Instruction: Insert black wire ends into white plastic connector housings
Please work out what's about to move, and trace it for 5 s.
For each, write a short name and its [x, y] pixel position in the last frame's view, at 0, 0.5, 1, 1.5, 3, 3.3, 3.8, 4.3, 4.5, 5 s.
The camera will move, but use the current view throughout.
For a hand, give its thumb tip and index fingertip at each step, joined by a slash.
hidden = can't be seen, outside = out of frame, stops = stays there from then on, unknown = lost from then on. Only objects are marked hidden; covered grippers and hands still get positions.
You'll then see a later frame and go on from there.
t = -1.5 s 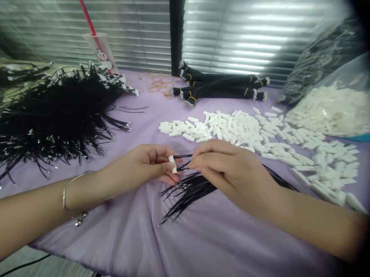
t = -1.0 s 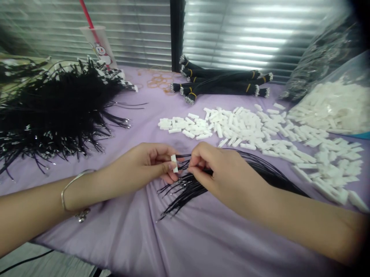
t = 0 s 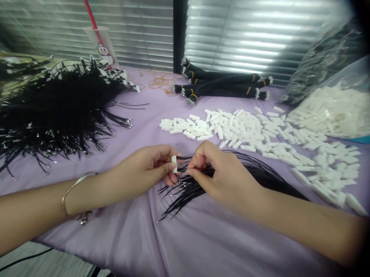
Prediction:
white plastic connector housing: [175, 164] [176, 163] [174, 159] [173, 159] [172, 157] [173, 157] [175, 163] stops
left hand: [182, 166]/[183, 169] [183, 165]/[183, 168] [182, 162]/[186, 165] [182, 160]/[183, 163] [178, 157]/[181, 157] [179, 158]/[182, 159] [181, 165]/[190, 168] [181, 167]/[188, 171] [182, 168]/[191, 171] [181, 167]/[186, 171]
right hand: [196, 170]/[200, 168] [193, 169]/[193, 167] [175, 185]/[176, 189] [197, 164]/[197, 168] [203, 178]/[201, 187] [198, 177]/[197, 186] [199, 163]/[200, 171] [199, 165]/[201, 173] stops

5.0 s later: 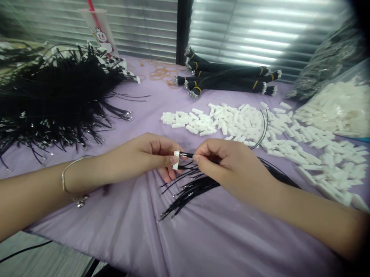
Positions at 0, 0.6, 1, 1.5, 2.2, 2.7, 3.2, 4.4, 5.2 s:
left hand: [183, 162]/[188, 166] [182, 161]/[177, 155] [183, 161]/[179, 156] stops
right hand: [201, 161]/[202, 170] [201, 159]/[204, 169] [199, 160]/[202, 169] [197, 159]/[201, 169] [197, 157]/[202, 169] [196, 158]/[200, 170] [198, 162]/[201, 171] [200, 163]/[198, 169] [193, 159]/[192, 169]

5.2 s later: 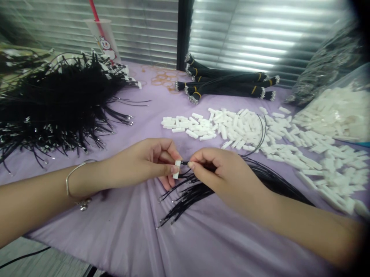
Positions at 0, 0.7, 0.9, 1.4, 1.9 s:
white plastic connector housing: [177, 169] [183, 175] [179, 171] [192, 150] hidden
curved black wire with metal tips: [247, 155] [251, 156] [255, 155] [268, 160] [278, 156]
left hand: [184, 170]/[179, 164] [191, 173]/[182, 167] [187, 168]/[180, 164] [191, 149]/[186, 151] [214, 159]/[213, 144]
right hand: [193, 164]/[192, 174] [192, 168]/[191, 175] [194, 173]/[190, 158] [194, 167]/[191, 160] [231, 131]/[226, 137]

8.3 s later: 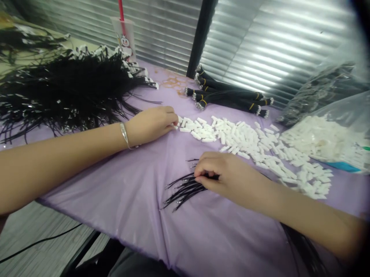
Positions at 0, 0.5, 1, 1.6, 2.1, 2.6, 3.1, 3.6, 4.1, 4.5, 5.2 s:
white plastic connector housing: [176, 125] [183, 137] [193, 152] [193, 151] [192, 154] stops
black wire with metal tips: [254, 173] [249, 169] [257, 166] [256, 166] [255, 166] [252, 165] [250, 164] [249, 164] stops
left hand: [177, 128]/[176, 127] [179, 128]/[178, 130] [196, 153]/[201, 156] [199, 152]/[196, 154] [200, 157]/[193, 155] [198, 160]/[190, 156] [200, 162]/[190, 157] [198, 163]/[191, 157] [200, 161]/[192, 155] [201, 159]/[192, 155] [199, 161]/[191, 154]
right hand: [201, 175]/[201, 183] [202, 177]/[202, 182] [205, 163]/[206, 172] [208, 165]/[210, 171] [208, 168]/[211, 174] [207, 168]/[209, 174] [205, 167]/[206, 176] [202, 166]/[204, 176] [201, 161]/[201, 170] [204, 163]/[201, 167] [198, 161]/[197, 169]

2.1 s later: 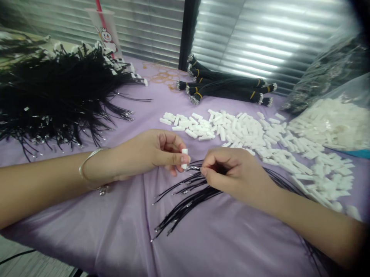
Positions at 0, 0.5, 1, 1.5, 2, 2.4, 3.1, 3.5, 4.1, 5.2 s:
black wire with metal tips: [264, 168] [260, 166] [258, 165] [256, 165] [254, 163] [255, 165] [254, 164] [251, 163] [247, 162] [259, 163]
black wire with metal tips: hidden hidden hidden hidden hidden hidden hidden hidden [251, 172] [260, 167]
left hand: [195, 161]/[186, 159] [192, 164]/[183, 160] [196, 167]/[184, 162] [194, 169]/[185, 161] [195, 165]/[185, 159] [197, 163]/[185, 159] [195, 165]/[185, 158] [196, 164]/[185, 158] [189, 166]/[187, 161] [188, 168]/[186, 162]
right hand: [206, 173]/[211, 180] [205, 172]/[208, 180] [202, 172]/[205, 182] [198, 170]/[203, 182] [197, 165]/[198, 176] [201, 167]/[197, 172] [193, 165]/[194, 174] [195, 165]/[197, 175] [192, 193]/[191, 200] [199, 160]/[200, 170]

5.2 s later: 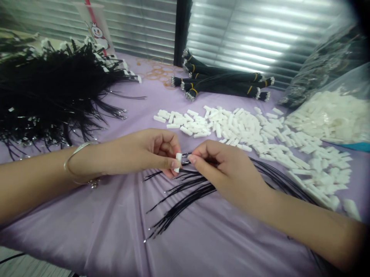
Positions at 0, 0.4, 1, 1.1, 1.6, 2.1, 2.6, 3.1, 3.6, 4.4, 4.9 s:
white plastic connector housing: [178, 162] [180, 164] [181, 164] [181, 165] [179, 155] [179, 156] [179, 158] [180, 159] [180, 159] [179, 159] [177, 152]
left hand: [182, 167]/[180, 161] [186, 166]/[181, 161] [188, 170]/[179, 162] [187, 171]/[179, 163] [187, 159]/[180, 155] [186, 157]/[181, 155] [185, 159]/[181, 155] [185, 161]/[181, 157] [185, 160]/[180, 156] [186, 160]/[179, 157] [180, 153]/[185, 156]
right hand: [193, 158]/[195, 168] [192, 157]/[193, 167] [189, 159]/[189, 169] [189, 159]/[189, 169] [189, 178]/[186, 181] [196, 171]/[196, 176] [203, 153]/[206, 162] [205, 154]/[207, 163] [205, 154]/[206, 164] [199, 155]/[200, 165] [198, 187]/[194, 188]

